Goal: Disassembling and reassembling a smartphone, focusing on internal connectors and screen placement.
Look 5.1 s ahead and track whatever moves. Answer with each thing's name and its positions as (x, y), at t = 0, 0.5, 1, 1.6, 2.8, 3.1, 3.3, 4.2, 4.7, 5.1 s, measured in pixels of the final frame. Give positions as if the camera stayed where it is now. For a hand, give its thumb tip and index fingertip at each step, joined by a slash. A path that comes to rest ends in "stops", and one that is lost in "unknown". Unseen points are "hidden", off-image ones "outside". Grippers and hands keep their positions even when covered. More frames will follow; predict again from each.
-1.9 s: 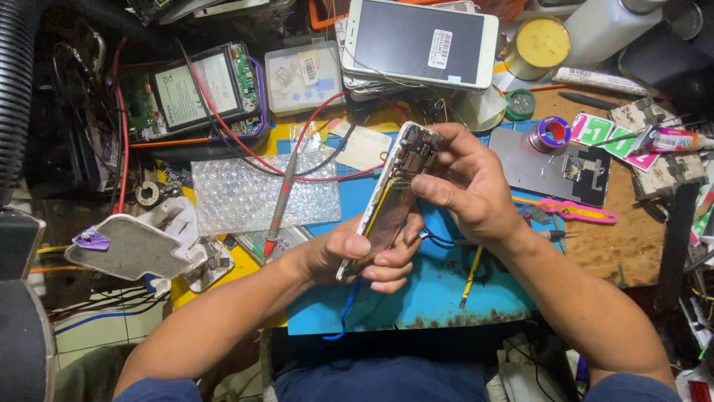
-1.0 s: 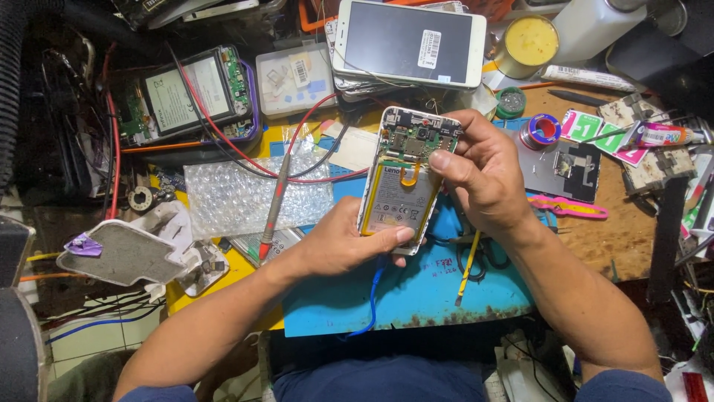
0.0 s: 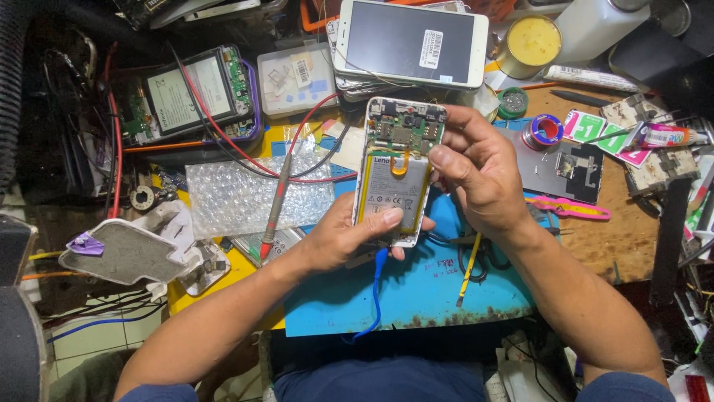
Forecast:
white Lenovo phone with exposed yellow-edged battery: (398, 173) (366, 152) (342, 138) (340, 135) (360, 136) (355, 152) (343, 169) (371, 177) (376, 184) (391, 188)
left hand: (400, 212)/(425, 204) (351, 179)/(384, 167) (315, 164)/(361, 134) (308, 169)/(350, 132) (374, 178)/(359, 135) (370, 194)/(364, 144) (339, 192)/(386, 160) (354, 195)/(399, 188) (361, 200)/(408, 195) (375, 199)/(396, 202)
right hand: (430, 151)/(429, 110) (394, 182)/(392, 153) (391, 185)/(386, 154) (377, 208)/(376, 164) (410, 203)/(397, 161) (385, 225)/(376, 175) (374, 241)/(376, 178) (390, 200)/(384, 164) (402, 187)/(417, 134) (414, 173)/(430, 112)

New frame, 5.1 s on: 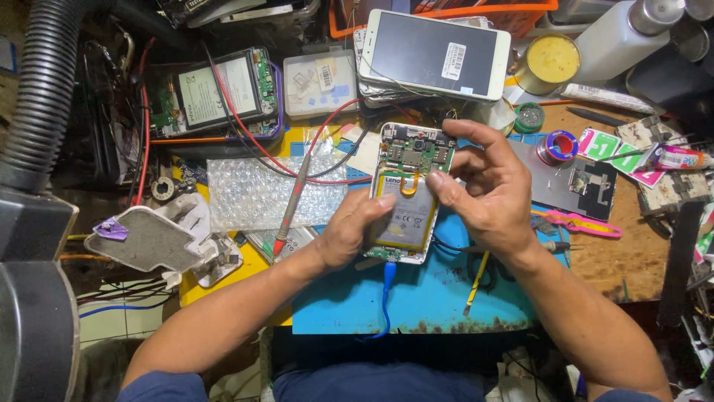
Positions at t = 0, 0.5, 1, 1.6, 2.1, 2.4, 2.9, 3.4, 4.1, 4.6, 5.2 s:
white Lenovo phone with exposed yellow-edged battery: (408, 193) (404, 199) (401, 200) (400, 197) (374, 164) (378, 166) (380, 186) (337, 164) (343, 171) (336, 167) (352, 173)
blue charging cable: (386, 309) (386, 309) (386, 309) (386, 309) (386, 309) (386, 309) (386, 309) (430, 288) (445, 293) (438, 292) (437, 298)
left hand: (392, 202)/(411, 208) (390, 190)/(400, 195) (387, 193)/(398, 198) (388, 187)/(400, 192) (360, 166)/(384, 162) (373, 184)/(390, 170) (388, 241)/(414, 177) (373, 204)/(362, 145) (400, 210)/(377, 167) (384, 190)/(362, 167) (402, 203)/(378, 173)
right hand: (433, 179)/(452, 121) (430, 192)/(448, 134) (428, 196)/(447, 137) (424, 192)/(443, 126) (402, 208)/(398, 175) (408, 206)/(399, 196) (416, 208)/(398, 197) (403, 220)/(393, 188) (405, 215)/(393, 198) (399, 215)/(393, 198) (394, 219)/(390, 187)

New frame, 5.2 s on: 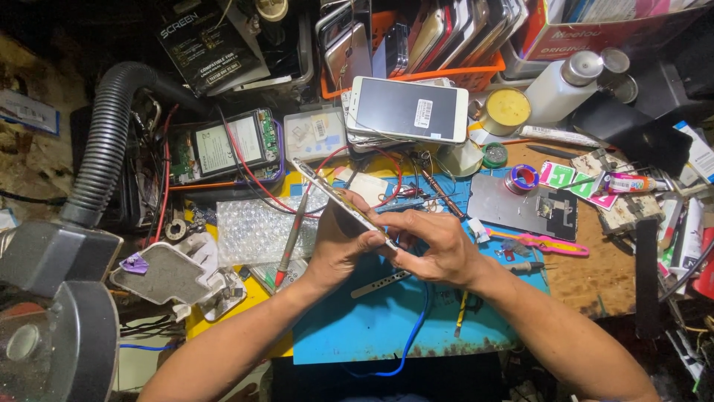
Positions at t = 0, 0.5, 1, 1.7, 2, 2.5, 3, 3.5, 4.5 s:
white Lenovo phone with exposed yellow-edged battery: (344, 208) (354, 183) (362, 183) (366, 189) (360, 205) (334, 199) (329, 195) stops
blue charging cable: (423, 314) (434, 305) (432, 305) (436, 308) (436, 308) (440, 304) (438, 303) (440, 304) (432, 298)
left hand: (387, 232)/(366, 208) (375, 214)/(376, 216) (378, 217)/(382, 217) (384, 227)/(389, 211) (394, 241)/(398, 238) (374, 224)/(370, 248) (371, 218)/(371, 236) (378, 221)/(375, 232) (369, 206)/(374, 205)
right hand: (382, 246)/(376, 219) (400, 225)/(388, 208) (403, 221)/(394, 203) (410, 212)/(398, 208) (406, 220)/(396, 221) (398, 236)/(398, 219) (394, 228)/(391, 213) (395, 228)/(391, 215) (401, 225)/(392, 209)

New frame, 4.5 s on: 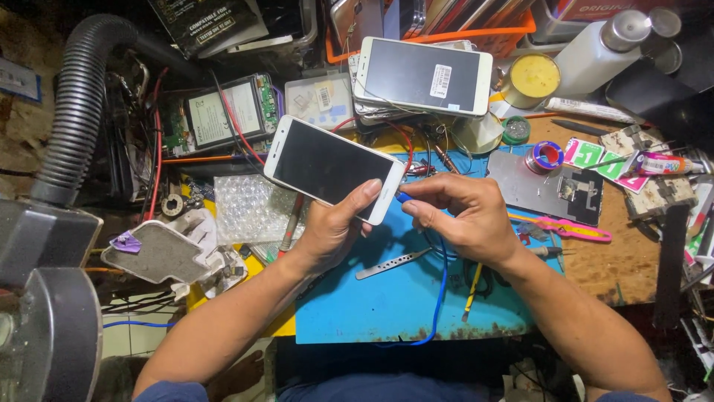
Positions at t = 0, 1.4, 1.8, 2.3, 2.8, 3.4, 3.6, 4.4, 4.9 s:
white Lenovo phone with exposed yellow-edged battery: (334, 170) (339, 177) (348, 184) (351, 185) (339, 174) (370, 189) (381, 182) (381, 213) (387, 216)
blue charging cable: (443, 285) (453, 290) (454, 295) (453, 299) (447, 295) stops
left hand: (377, 184)/(382, 182) (385, 210)/(391, 203) (395, 217)/(401, 212) (397, 218)/(400, 218) (384, 205)/(387, 202) (409, 230)/(404, 233) (414, 221)/(414, 216) (355, 187)/(417, 213) (379, 200)/(418, 223)
right hand: (412, 206)/(403, 189) (412, 220)/(408, 210) (409, 221)/(406, 211) (410, 223)/(400, 204) (404, 219)/(405, 204) (418, 203)/(398, 182) (412, 206)/(409, 193) (408, 192)/(403, 180) (406, 196)/(409, 191)

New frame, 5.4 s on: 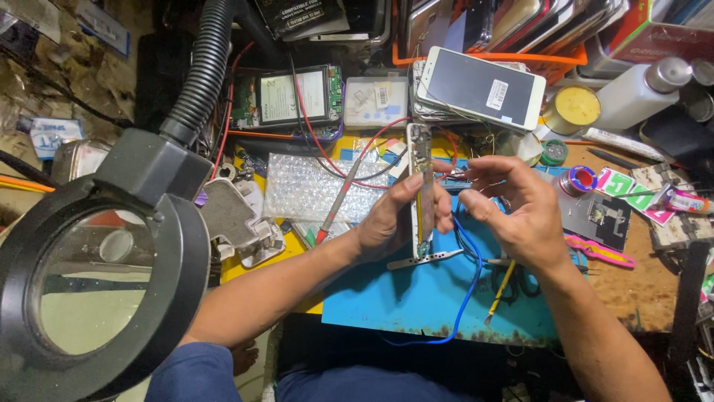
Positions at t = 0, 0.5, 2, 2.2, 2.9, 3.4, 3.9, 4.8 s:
white Lenovo phone with exposed yellow-edged battery: (421, 192) (408, 179) (416, 126) (418, 114) (485, 76) (442, 82) stops
white phone with barcode sticker on screen: (481, 88) (481, 88) (495, 89) (553, 72) (580, 83) (556, 96) (517, 107) (460, 132)
left hand: (416, 176)/(452, 166) (403, 174)/(433, 143) (415, 139)/(421, 133) (421, 132)/(423, 117) (496, 78)/(499, 82) (489, 99)/(492, 97) (482, 106)/(490, 104) (471, 127)/(464, 96)
right hand: (461, 197)/(471, 163) (417, 229)/(427, 155) (513, 134)/(518, 69) (567, 128)/(589, 68) (578, 142)/(611, 117) (554, 157)/(590, 152) (515, 160)/(540, 170) (549, 146)/(542, 121)

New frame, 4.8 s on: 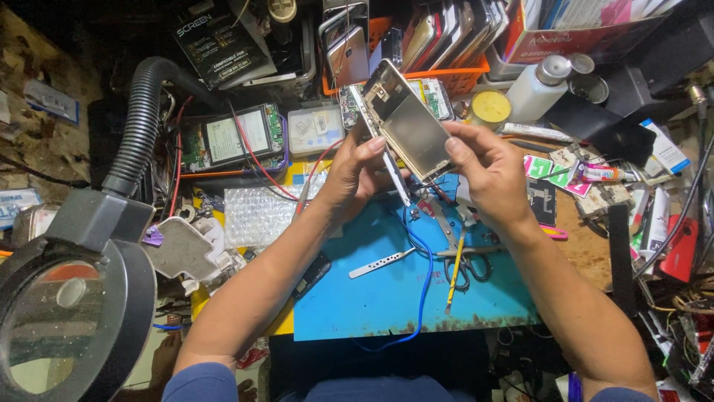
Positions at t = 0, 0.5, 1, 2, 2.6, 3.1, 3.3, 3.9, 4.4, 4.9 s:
white phone with barcode sticker on screen: (379, 145) (369, 146) (355, 143) (395, 173) (400, 154) (402, 156) (403, 156) (407, 153) (412, 150) (397, 167)
gold phone back cover: (409, 121) (416, 113) (419, 93) stops
left hand: (380, 140)/(381, 113) (368, 137)/(392, 121) (334, 129)/(384, 122) (404, 177)/(411, 140) (425, 177)/(375, 110) (426, 183)/(378, 110) (423, 184)/(374, 109) (427, 180)/(371, 101) (427, 179)/(371, 98) (399, 163)/(403, 129)
right hand: (448, 145)/(441, 126) (463, 116)/(459, 95) (447, 72)/(436, 69) (412, 158)/(412, 143) (429, 153)/(419, 141) (433, 163)/(429, 156) (433, 166)/(431, 159) (439, 163)/(433, 156) (423, 161)/(432, 151) (436, 147)/(425, 141)

